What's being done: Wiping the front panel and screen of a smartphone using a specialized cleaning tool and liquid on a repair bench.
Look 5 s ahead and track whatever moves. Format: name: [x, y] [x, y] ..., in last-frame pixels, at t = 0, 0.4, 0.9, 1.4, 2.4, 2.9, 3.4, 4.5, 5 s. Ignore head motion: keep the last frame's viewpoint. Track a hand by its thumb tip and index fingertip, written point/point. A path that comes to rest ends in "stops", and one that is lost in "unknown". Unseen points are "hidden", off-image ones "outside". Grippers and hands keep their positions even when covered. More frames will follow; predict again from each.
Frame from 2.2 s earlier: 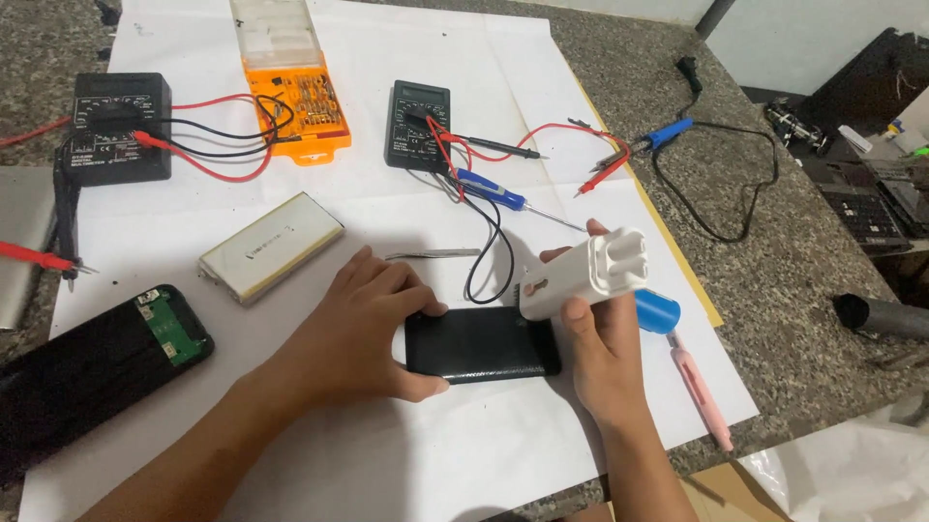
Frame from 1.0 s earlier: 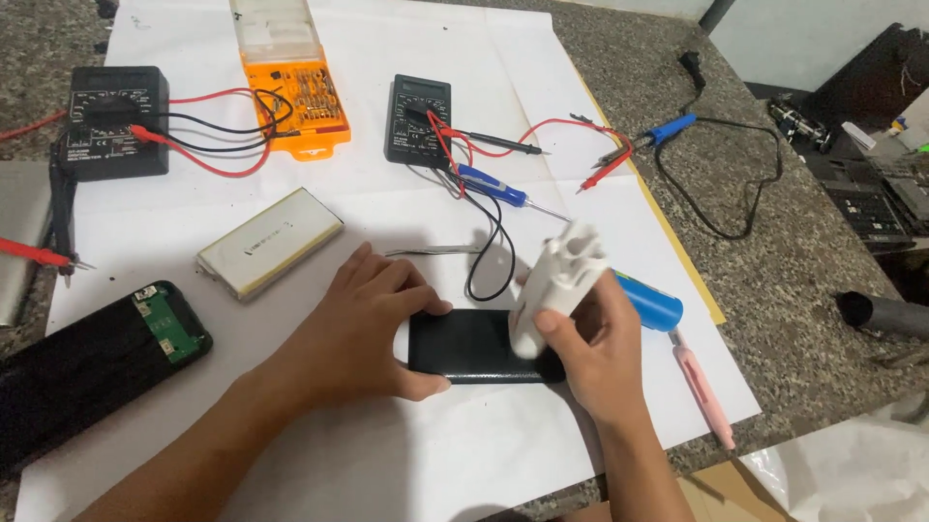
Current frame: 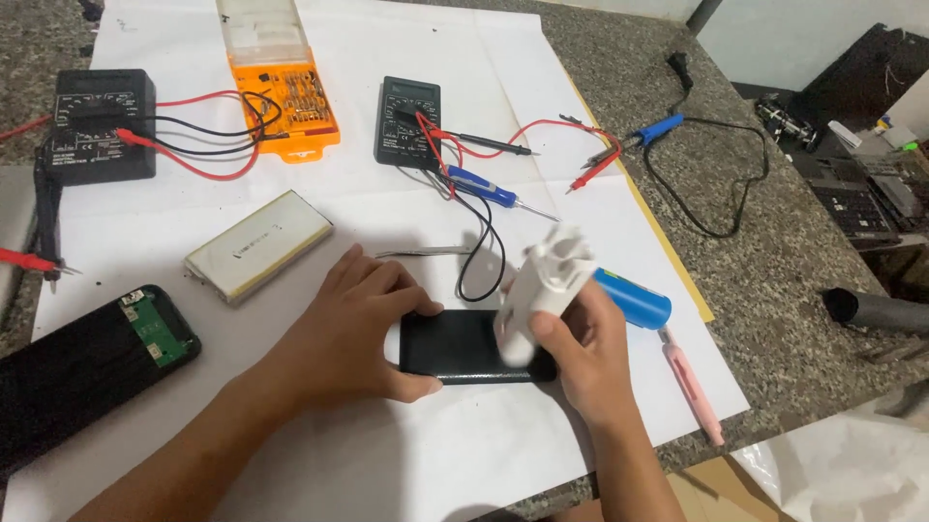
black smartphone: [478, 347] [477, 344] [477, 342] [475, 345] [472, 345] [470, 346] [470, 346] [469, 370] [472, 368]
white cleaning brush tool: [541, 294] [544, 277] [527, 284] [506, 297] [507, 277] [490, 302] [493, 330] [631, 334] [557, 307]
left hand: [428, 390]/[432, 315] [429, 388]/[432, 315] [430, 389]/[434, 314] [428, 389]/[434, 312] [430, 389]/[432, 317] [428, 392]/[429, 317] [430, 391]/[430, 316] [412, 374]/[445, 296] [414, 359]/[440, 282]
right hand: [535, 315]/[525, 264] [529, 304]/[527, 269] [518, 304]/[508, 281] [499, 318]/[487, 308] [491, 310]/[494, 289] [476, 338]/[472, 305] [467, 373]/[471, 325] [631, 339]/[644, 303] [535, 325]/[561, 284]

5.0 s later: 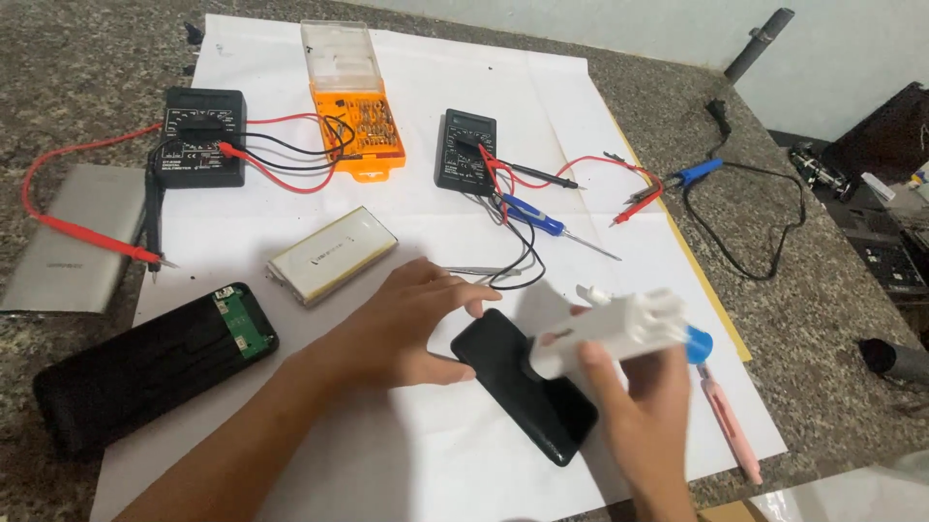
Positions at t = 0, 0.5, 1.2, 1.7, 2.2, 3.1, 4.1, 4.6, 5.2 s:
black smartphone: [524, 386] [521, 387] [522, 388] [527, 391] [520, 366] [466, 367] [467, 349] [469, 347] [460, 348]
white cleaning brush tool: [610, 334] [565, 308] [554, 300] [537, 277] [567, 261] [566, 275] [579, 311] [548, 339] [554, 329]
left hand: [466, 373]/[496, 301] [474, 383]/[498, 280] [474, 385]/[485, 288] [473, 375]/[483, 288] [447, 273]/[449, 240] [512, 357]/[489, 260] [474, 381]/[481, 272] [470, 386]/[482, 275] [450, 402]/[456, 293]
right hand: [589, 349]/[613, 312] [530, 326]/[579, 293] [516, 321]/[569, 289] [509, 298]/[549, 249] [551, 265]/[572, 230] [566, 254]/[553, 253] [539, 328]/[587, 278] [510, 364]/[548, 305] [510, 356]/[556, 294]

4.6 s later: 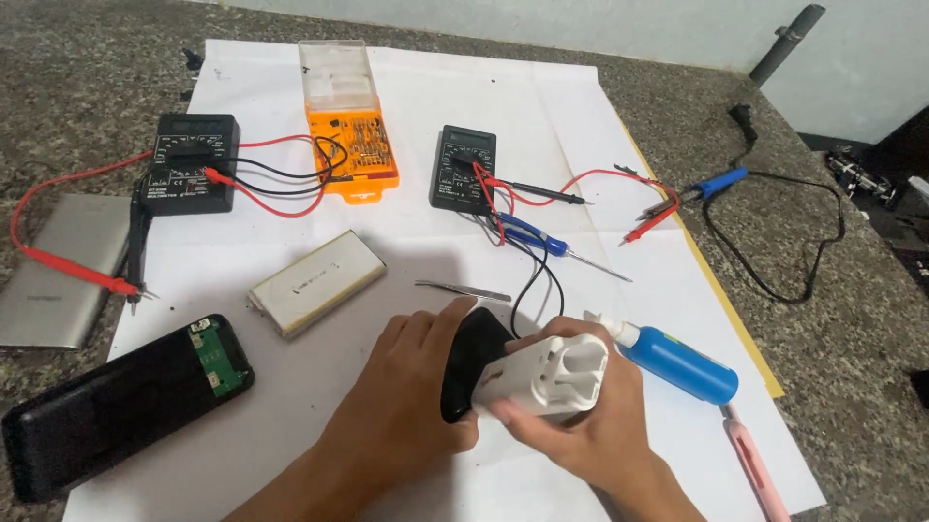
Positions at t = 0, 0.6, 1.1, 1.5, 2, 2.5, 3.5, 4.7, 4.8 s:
white cleaning brush tool: [540, 378] [547, 367] [523, 394] [568, 346] [541, 376] [549, 368] [627, 313] [606, 322] [609, 329]
left hand: [460, 425]/[473, 303] [438, 442]/[446, 323] [441, 442]/[445, 322] [445, 454]/[460, 323] [429, 437]/[460, 333] [437, 443]/[457, 330] [376, 441]/[453, 326] [448, 424]/[476, 330] [441, 425]/[474, 334]
right hand: [498, 406]/[541, 340] [498, 397]/[551, 327] [475, 430]/[527, 353] [521, 351]/[577, 313] [494, 412]/[549, 336] [496, 389]/[554, 336] [594, 313]/[646, 284] [583, 315]/[580, 300] [591, 321]/[598, 297]

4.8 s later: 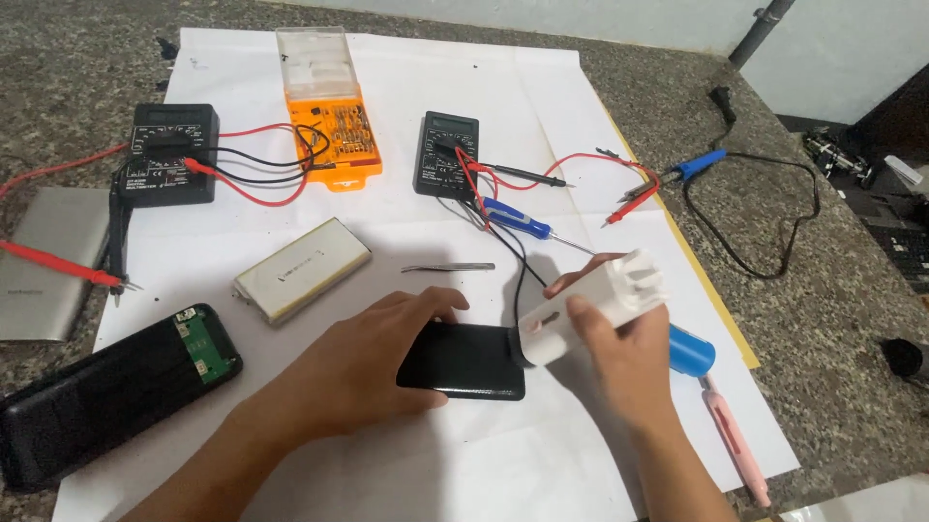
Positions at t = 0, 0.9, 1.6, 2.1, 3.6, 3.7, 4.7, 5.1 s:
black smartphone: [451, 361] [451, 394] [450, 353] [448, 355] [448, 365] stops
white cleaning brush tool: [591, 307] [611, 303] [590, 299] [575, 317] [530, 338] [538, 321] [509, 323] [537, 303]
left hand: [429, 405]/[460, 316] [416, 436]/[458, 350] [424, 396]/[459, 303] [422, 399]/[456, 303] [419, 402]/[453, 330] [419, 403]/[452, 332] [420, 405]/[456, 315] [417, 401]/[458, 308]
right hand: [573, 300]/[580, 277] [601, 285]/[602, 275] [573, 291]/[582, 271] [532, 323]/[540, 311] [496, 360]/[498, 335] [500, 334]/[518, 305] [474, 354]/[484, 314] [508, 294]/[513, 286]

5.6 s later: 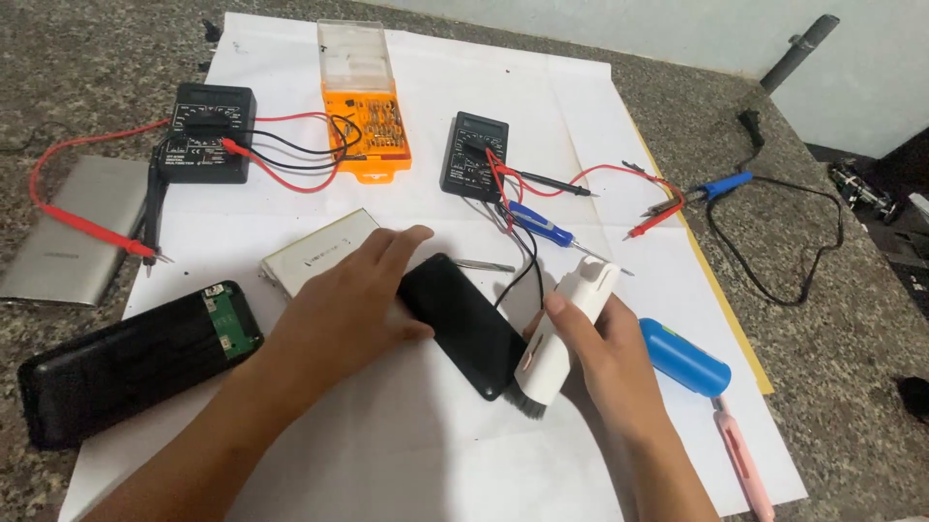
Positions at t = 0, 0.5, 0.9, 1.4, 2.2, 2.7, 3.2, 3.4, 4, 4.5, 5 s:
white cleaning brush tool: [566, 334] [580, 303] [564, 320] [554, 326] [531, 309] [497, 336] [549, 284] [523, 316] [573, 270] [570, 261] [510, 310]
left hand: [424, 336]/[426, 237] [468, 362]/[456, 242] [464, 412]/[487, 262] [453, 397]/[485, 264] [448, 391]/[492, 266] [463, 390]/[495, 271] [450, 399]/[481, 264] [452, 396]/[490, 267] [453, 402]/[483, 271] [452, 398]/[489, 276] [447, 397]/[489, 268]
right hand: [547, 296]/[548, 317] [567, 284]/[557, 279] [527, 332]/[530, 306] [508, 356]/[526, 310] [488, 334]/[508, 289] [462, 368]/[475, 326] [504, 297]/[534, 259] [492, 343]/[480, 316] [539, 278]/[572, 241] [536, 264]/[555, 240] [471, 342]/[466, 309]

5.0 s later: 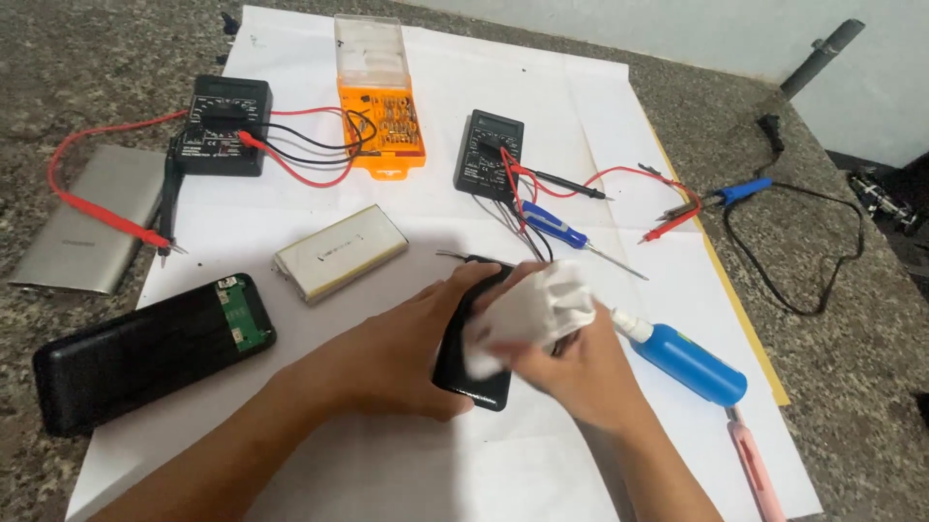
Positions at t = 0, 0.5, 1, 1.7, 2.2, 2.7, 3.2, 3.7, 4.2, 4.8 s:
white cleaning brush tool: [528, 315] [529, 302] [516, 356] [516, 364] [510, 370] [504, 373] [520, 345] [530, 351] [505, 343] [595, 273]
left hand: [460, 401]/[505, 271] [467, 397]/[504, 267] [439, 406]/[491, 262] [426, 406]/[490, 261] [429, 408]/[489, 262] [431, 406]/[488, 262] [421, 403]/[489, 266] [419, 403]/[486, 269] [427, 406]/[486, 265] [459, 413]/[483, 261]
right hand: [488, 346]/[483, 312] [494, 326]/[516, 284] [479, 380]/[474, 352] [485, 383]/[471, 360] [451, 418]/[476, 349] [442, 422]/[479, 343] [466, 381]/[501, 316] [472, 394]/[512, 322] [446, 390]/[483, 321] [567, 268]/[602, 244]

